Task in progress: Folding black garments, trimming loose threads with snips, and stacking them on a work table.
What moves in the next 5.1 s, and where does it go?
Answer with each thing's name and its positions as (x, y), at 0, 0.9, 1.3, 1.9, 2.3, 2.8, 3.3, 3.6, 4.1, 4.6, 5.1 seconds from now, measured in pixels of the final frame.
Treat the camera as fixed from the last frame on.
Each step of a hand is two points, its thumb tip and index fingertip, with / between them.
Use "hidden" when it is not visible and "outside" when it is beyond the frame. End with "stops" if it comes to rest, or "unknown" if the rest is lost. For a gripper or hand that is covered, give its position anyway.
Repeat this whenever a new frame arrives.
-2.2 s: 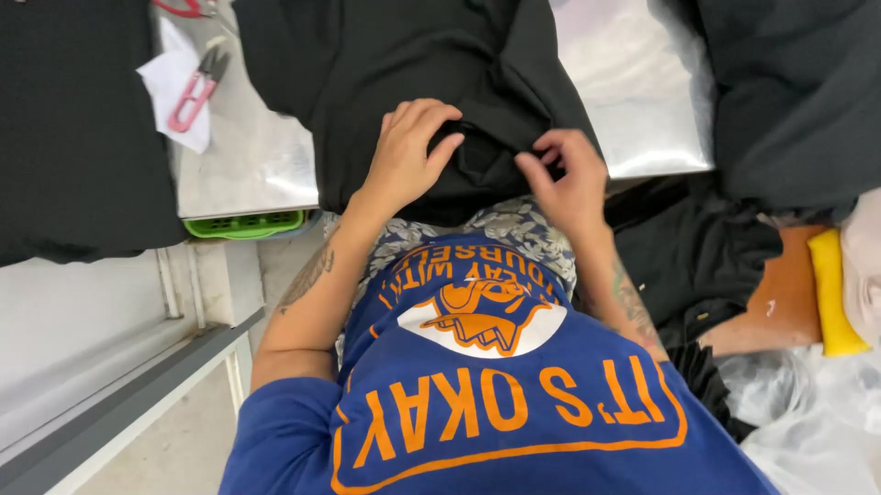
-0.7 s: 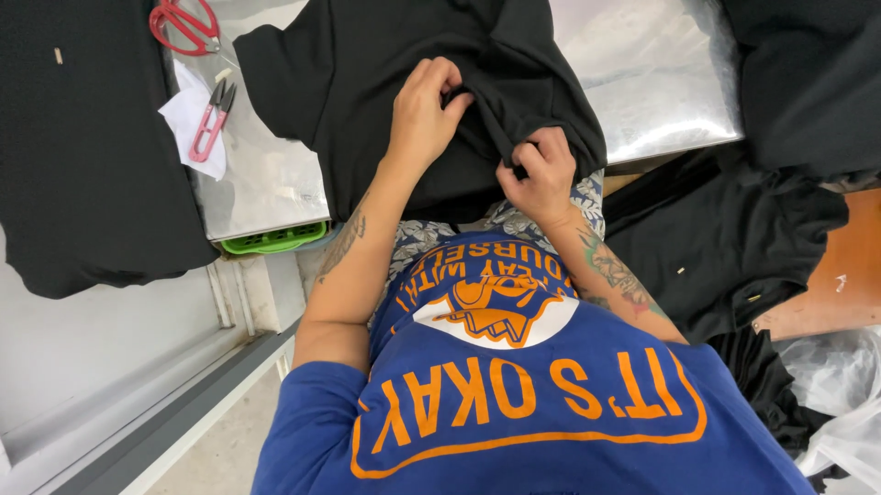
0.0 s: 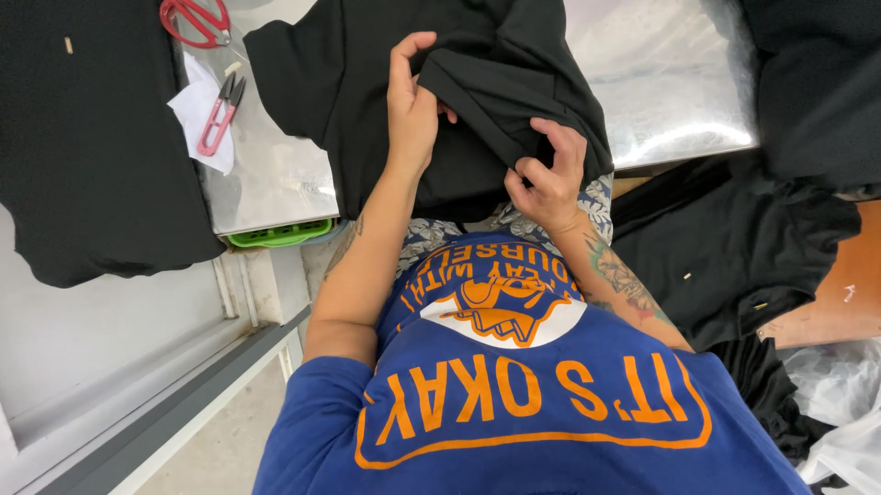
black T-shirt: (454, 103) (435, 99) (472, 94) (474, 107) (472, 103) (479, 109) (485, 109) (481, 110) (485, 108) stops
left hand: (434, 68)/(432, 40) (261, 68)/(222, 54) (442, 78)/(437, 50) (413, 70)/(415, 63) (372, 54)/(364, 44) (406, 100)/(405, 56) (395, 91)/(385, 73) (390, 69)/(374, 61) (397, 72)/(395, 73) (378, 63)/(399, 52) (393, 126)/(401, 108)
right hand: (522, 158)/(522, 171) (464, 154)/(490, 86) (458, 13)/outside (520, 48)/(517, 53) (499, 45)/(511, 20) (498, 58)/(504, 49) (519, 61)/(532, 76) (512, 56)/(498, 47) (517, 46)/(516, 42) (501, 48)/(508, 68) (517, 116)/(513, 100)

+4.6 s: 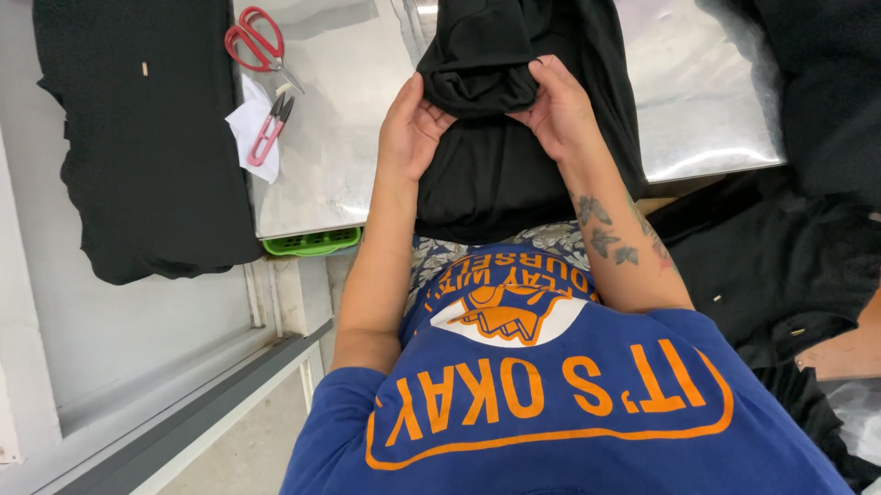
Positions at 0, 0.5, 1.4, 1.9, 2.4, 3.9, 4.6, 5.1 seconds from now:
black T-shirt: (520, 117) (519, 121) (518, 138) (522, 133) (508, 120) (511, 107) stops
pink thread snips: (270, 131) (270, 131) (270, 131) (270, 131) (270, 131) (270, 131) (242, 80) (403, 84)
left hand: (417, 79)/(437, 69) (429, 136)/(437, 118) (472, 148)/(483, 139) (494, 140)/(499, 136) (357, 64)/(386, 96) (354, 78)/(354, 68) (246, 94)/(234, 75) (386, 85)/(401, 68)
right hand: (532, 64)/(538, 83) (546, 126)/(543, 110) (473, 92)/(466, 38) (472, 82)/(471, 33) (437, 99)/(440, 59) (420, 66)/(423, 70) stops

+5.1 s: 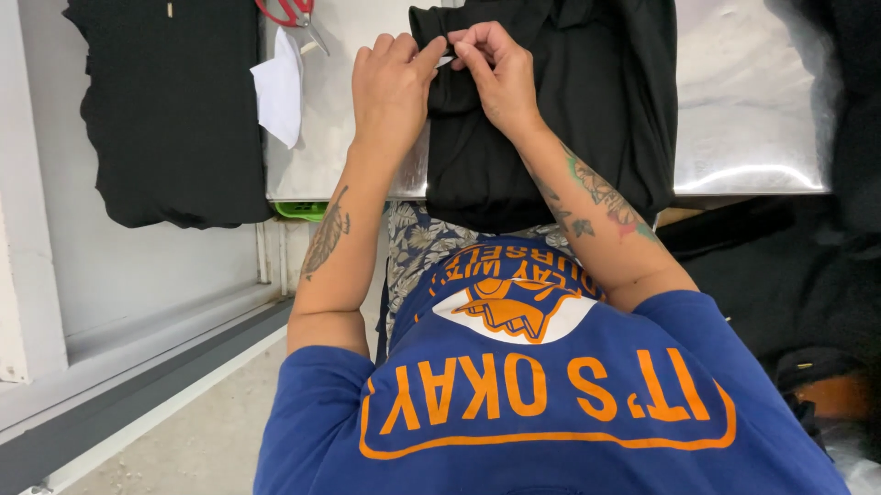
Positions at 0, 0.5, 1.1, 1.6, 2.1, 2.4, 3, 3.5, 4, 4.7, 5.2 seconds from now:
pink thread snips: (438, 65) (427, 35) (402, 43) (399, 43) (441, 65) (444, 61) (358, 68) (391, 85) (399, 62) (413, 68) (405, 66)
left hand: (420, 63)/(438, 46) (421, 48)/(425, 22) (428, 47)/(418, 4) (425, 48)/(412, 8) (437, 75)/(438, 48) (435, 70)/(441, 55) (362, 71)/(354, 45) (423, 70)/(401, 39) (432, 65)/(422, 35) (449, 72)/(436, 45) (439, 68)/(425, 39)
right hand: (461, 44)/(460, 50) (465, 38)/(468, 46) (445, 54)/(446, 43) (462, 43)/(463, 48) (464, 40)/(463, 47) (463, 40)/(463, 49) (468, 34)/(467, 42) (466, 37)/(472, 61) (471, 56)/(457, 67) (459, 59)/(459, 68) (466, 62)/(452, 64)

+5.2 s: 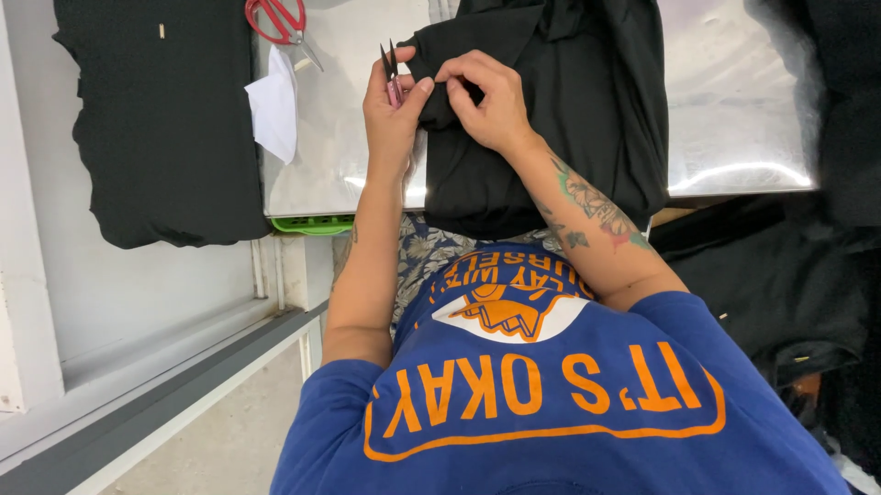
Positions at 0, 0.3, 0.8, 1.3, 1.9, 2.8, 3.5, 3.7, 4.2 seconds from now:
pink thread snips: (392, 81) (394, 83) (395, 84) (395, 85) (399, 91) (434, 97) stops
left hand: (427, 82)/(411, 55) (424, 81)/(413, 57) (423, 81)/(413, 54) (421, 83)/(408, 53) (415, 81)/(411, 59) (438, 103)/(433, 76) stops
right hand: (452, 76)/(439, 78) (435, 81)/(441, 82) (453, 65)/(454, 74) (452, 68)/(453, 79) (445, 90)/(446, 85) (461, 85)/(449, 79) stops

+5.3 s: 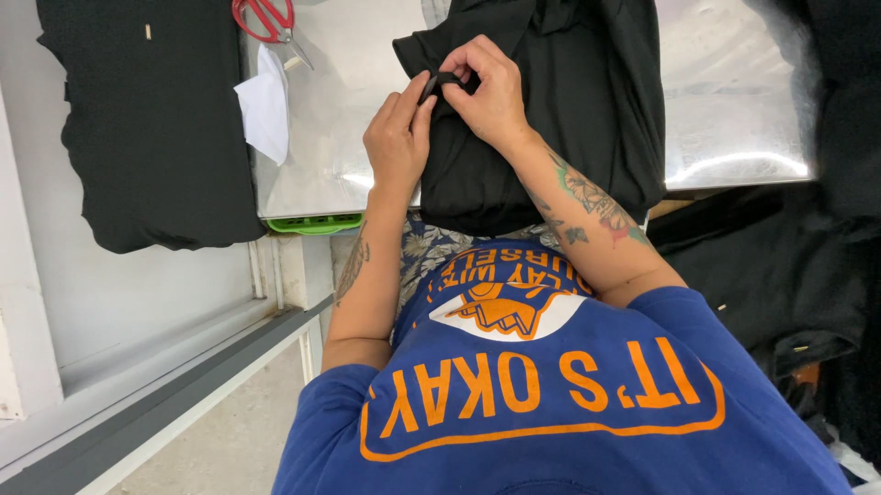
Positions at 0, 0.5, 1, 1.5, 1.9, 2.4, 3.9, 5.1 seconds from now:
pink thread snips: (425, 94) (404, 107) (423, 106) (408, 99) (392, 97) (383, 94) (392, 101) (382, 99)
left hand: (428, 99)/(426, 76) (421, 95)/(411, 76) (422, 106)/(427, 97) (428, 90)/(424, 89) (423, 87)/(413, 87) (406, 85)/(405, 90) (413, 94)/(406, 97) (412, 95)/(403, 95)
right hand: (451, 78)/(444, 73) (451, 81)/(449, 78) (454, 90)/(443, 86) (435, 84)/(449, 83) (429, 81)/(435, 85) (438, 67)/(433, 81) (434, 82)/(433, 89) (428, 92)/(430, 97)

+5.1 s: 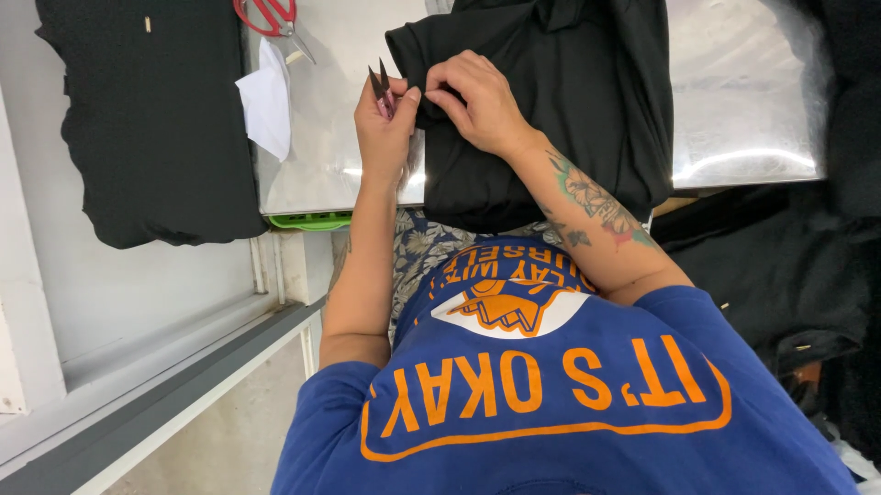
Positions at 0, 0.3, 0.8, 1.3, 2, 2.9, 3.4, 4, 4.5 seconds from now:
right hand: (430, 88)/(432, 94) (438, 80)/(442, 86) (433, 84)/(439, 91) (426, 90)/(429, 92) (442, 75)/(443, 85) (438, 82)/(441, 87) (438, 81)/(443, 85) (437, 85)/(438, 83) (439, 91)/(441, 85)

